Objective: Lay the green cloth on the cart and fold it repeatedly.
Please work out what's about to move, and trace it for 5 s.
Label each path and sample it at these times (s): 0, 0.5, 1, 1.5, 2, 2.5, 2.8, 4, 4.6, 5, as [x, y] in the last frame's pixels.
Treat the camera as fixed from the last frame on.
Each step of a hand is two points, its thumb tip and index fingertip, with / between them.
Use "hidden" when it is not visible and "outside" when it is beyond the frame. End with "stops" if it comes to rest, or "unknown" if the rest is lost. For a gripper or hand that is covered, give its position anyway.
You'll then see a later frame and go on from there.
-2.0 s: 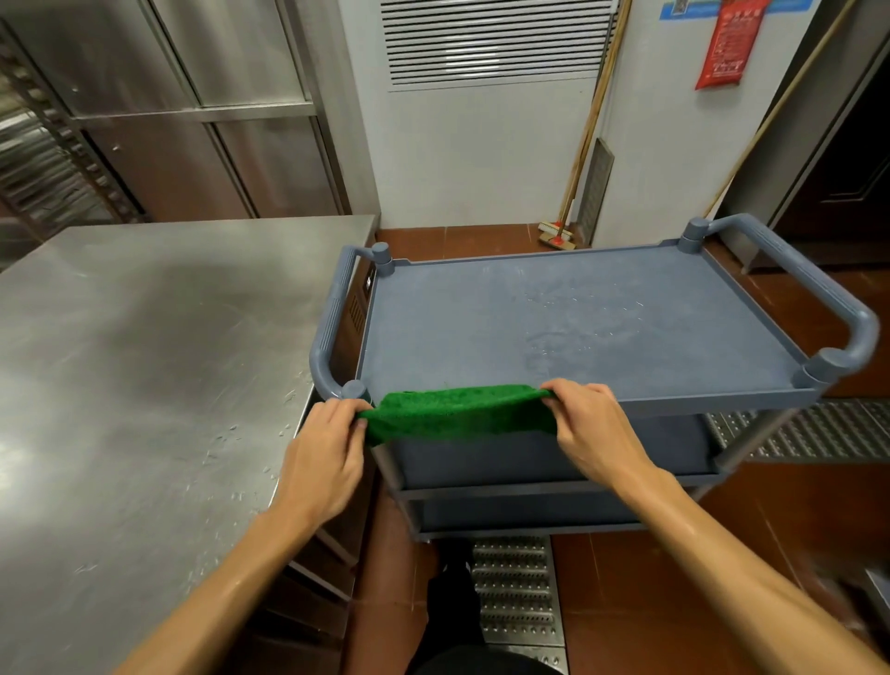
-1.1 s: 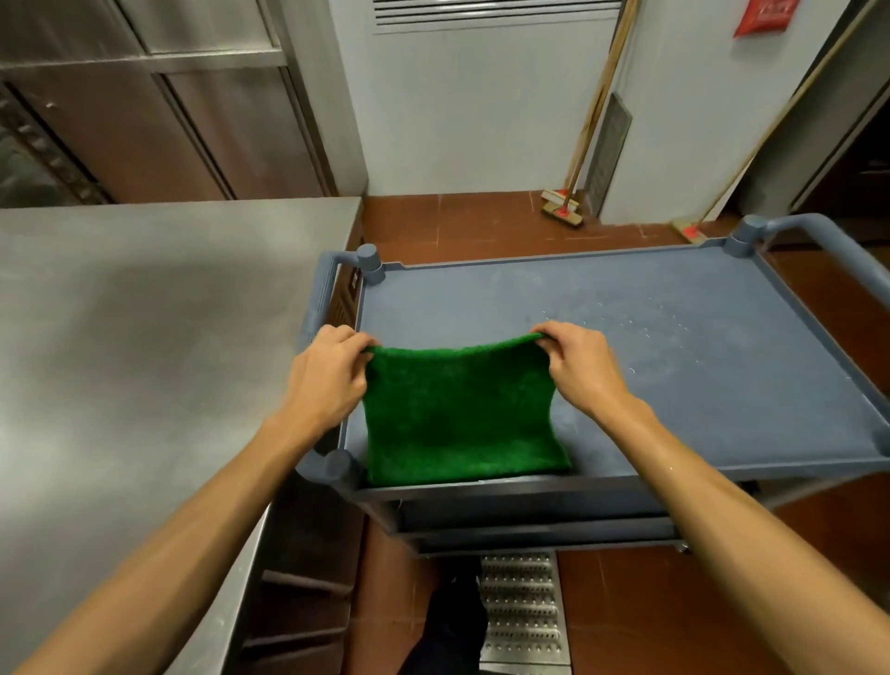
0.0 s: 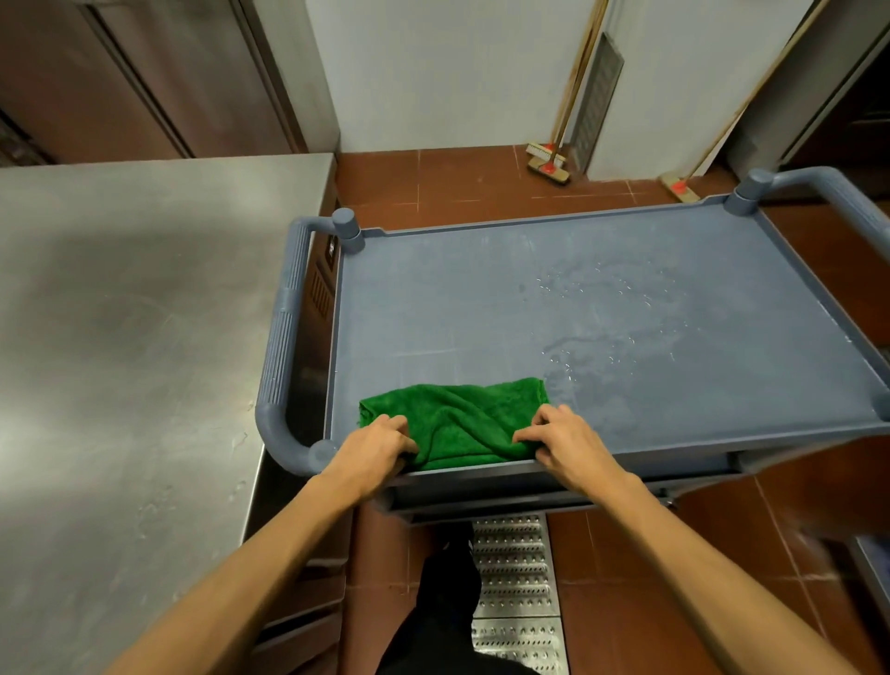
green cloth: [458, 423] [483, 425] [474, 386] [489, 290] [543, 98] [535, 246] [532, 259] [545, 307] [555, 338] [560, 350]
left hand: [403, 456]/[420, 449] [430, 453]/[449, 446] [388, 307]/[401, 299] [400, 212]/[415, 205] [457, 56]/[470, 45] [467, 279]/[478, 276] [464, 311]/[468, 304] [481, 382]/[485, 375] [495, 428]/[493, 418] [494, 432]/[498, 423]
right hand: [544, 446]/[513, 432] [578, 443]/[551, 431] [583, 324]/[554, 310] [605, 218]/[572, 206] [688, 52]/[652, 37] [608, 299]/[588, 287] [591, 315]/[586, 305] [632, 369]/[617, 356] [650, 400]/[630, 385] [658, 408]/[639, 397]

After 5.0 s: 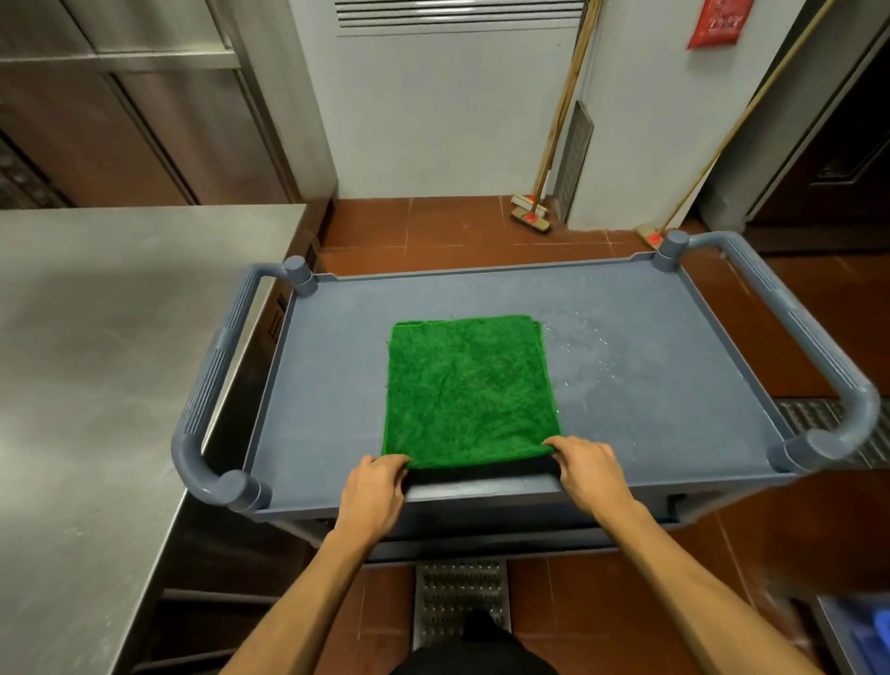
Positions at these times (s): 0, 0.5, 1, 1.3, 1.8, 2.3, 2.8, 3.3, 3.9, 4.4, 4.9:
green cloth: [469, 392] [463, 429] [462, 494] [462, 528] [481, 582] [472, 557] [513, 467] [597, 298] [604, 181] [574, 302] [577, 318]
left hand: [400, 469]/[407, 461] [388, 503]/[396, 497] [366, 564]/[378, 547] [361, 590]/[373, 569] [346, 587]/[359, 556] [327, 512]/[343, 490] [382, 351]/[396, 347] [500, 205]/[504, 209] [530, 142]/[531, 138] [525, 339]/[524, 344] [532, 373]/[529, 380]
right hand: [557, 451]/[544, 440] [566, 496]/[550, 480] [581, 573]/[564, 551] [603, 596]/[585, 575] [641, 604]/[619, 580] [665, 523]/[639, 504] [704, 370]/[676, 355] [744, 217]/[718, 213] [702, 143]/[683, 143] [650, 342]/[636, 338] [657, 373]/[644, 364]

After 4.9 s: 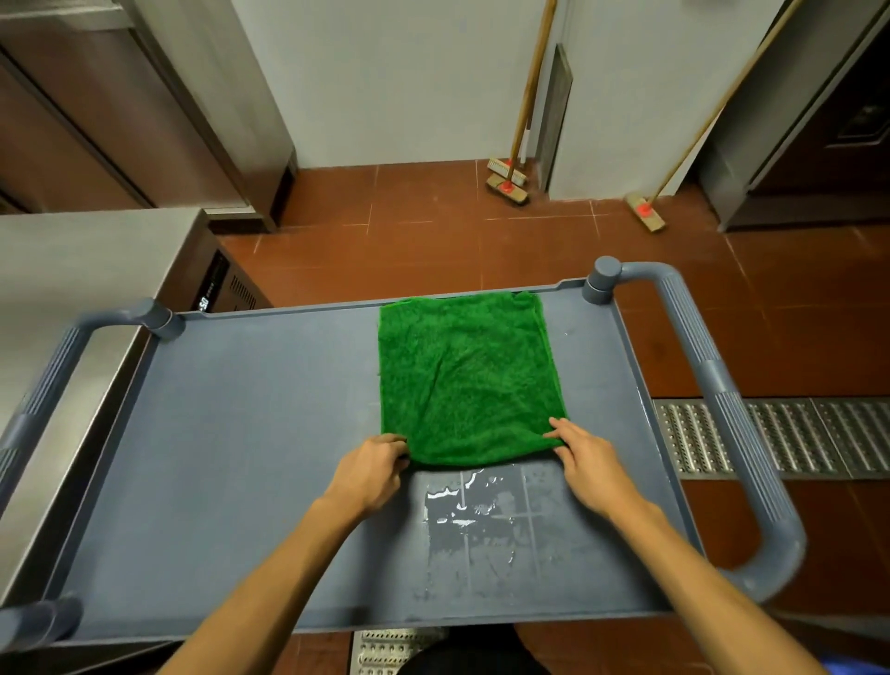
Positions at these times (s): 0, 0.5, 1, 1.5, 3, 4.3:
green cloth: [467, 379] [467, 407] [464, 455] [453, 513] outside [392, 656]
left hand: [401, 456]/[402, 460] [383, 484]/[384, 482] [372, 532]/[377, 525] [357, 597]/[356, 590] outside [275, 575]/[282, 583]
right hand: [558, 450]/[547, 434] [559, 494]/[551, 474] [556, 552]/[552, 532] [554, 624]/[550, 598] outside [547, 599]/[533, 581]

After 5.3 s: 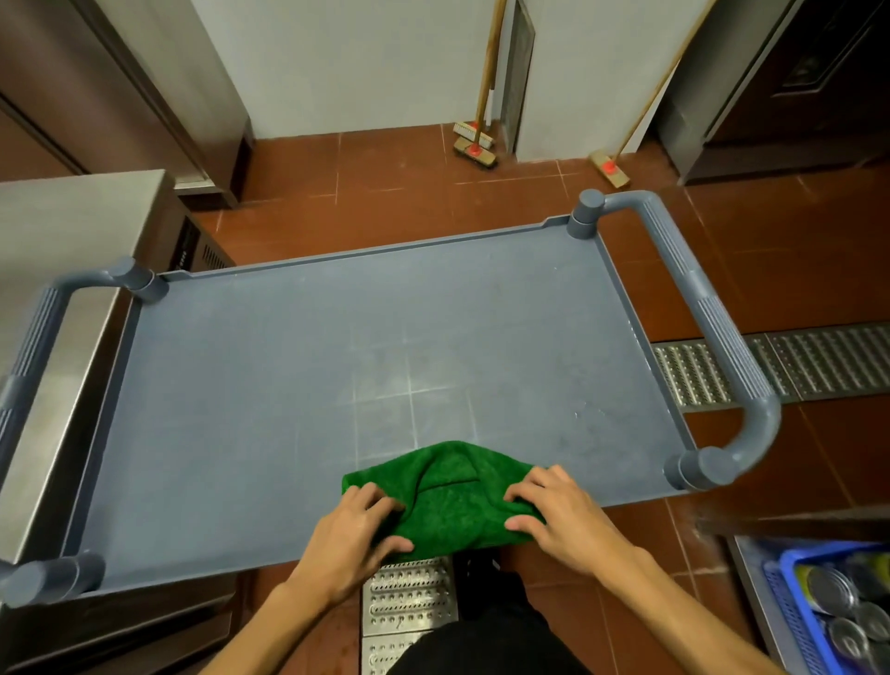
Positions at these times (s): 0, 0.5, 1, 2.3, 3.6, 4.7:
green cloth: [448, 498] [474, 491] [551, 470] [574, 447] [563, 349] [539, 277]
left hand: [417, 544]/[402, 511] [435, 504]/[444, 502] [525, 472]/[529, 474] [514, 408]/[519, 372] [515, 415]/[498, 341] [504, 420]/[505, 368]
right hand: [503, 520]/[503, 492] [529, 481]/[528, 471] [614, 463]/[611, 452] [568, 463]/[590, 431] [572, 344]/[572, 323] [546, 266]/[548, 262]

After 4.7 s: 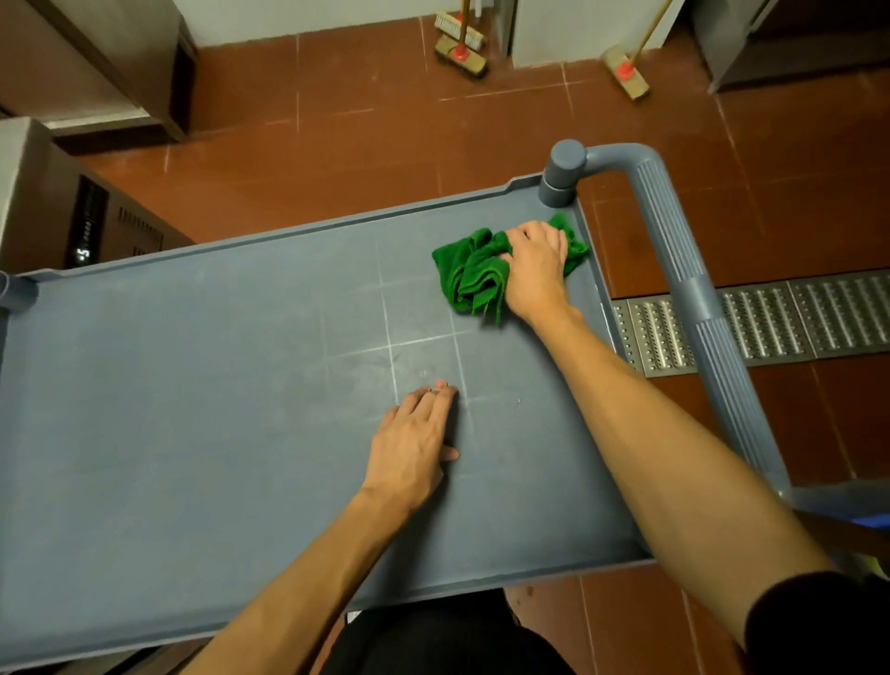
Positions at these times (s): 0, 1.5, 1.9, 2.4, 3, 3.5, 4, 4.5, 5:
green cloth: [498, 267] [497, 504] [490, 530] [385, 549] [60, 529] [262, 495] [301, 500] [310, 506] [301, 501]
left hand: [443, 462]/[447, 395] [471, 519]/[469, 450] [483, 552]/[471, 457] [318, 487]/[335, 482] outside [181, 558]/[224, 530] [266, 609]/[291, 589] [253, 615]/[289, 598] [239, 611]/[271, 593]
right hand: [506, 253]/[510, 247] [498, 524]/[512, 478] [532, 548]/[501, 519] [429, 566]/[365, 548] [200, 484]/[64, 430] [337, 519]/[341, 480] [376, 575]/[385, 515] [390, 583]/[388, 538] [337, 598]/[347, 553]

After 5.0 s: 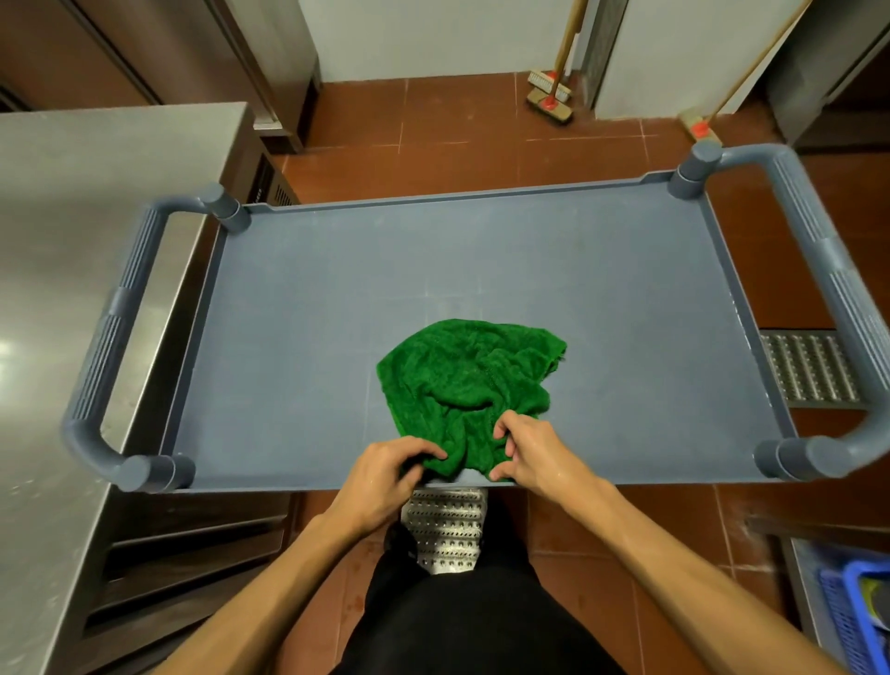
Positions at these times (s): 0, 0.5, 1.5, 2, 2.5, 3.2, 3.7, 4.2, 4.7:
green cloth: [467, 390] [451, 386] [365, 400] [325, 413] [283, 421] [274, 429] [282, 410] [477, 250] [659, 74]
left hand: [413, 467]/[443, 454] [334, 448]/[361, 429] [222, 444]/[251, 429] [158, 456]/[190, 440] [109, 470]/[146, 453] [163, 401]/[183, 396] [157, 317]/[167, 318] [326, 124]/[346, 121] outside
right hand: [485, 479]/[498, 441] [428, 467]/[443, 436] [344, 459]/[354, 435] [320, 468]/[318, 453] [270, 466]/[269, 446] [362, 418]/[357, 435] [370, 379]/[392, 373] [600, 189]/[611, 179] outside

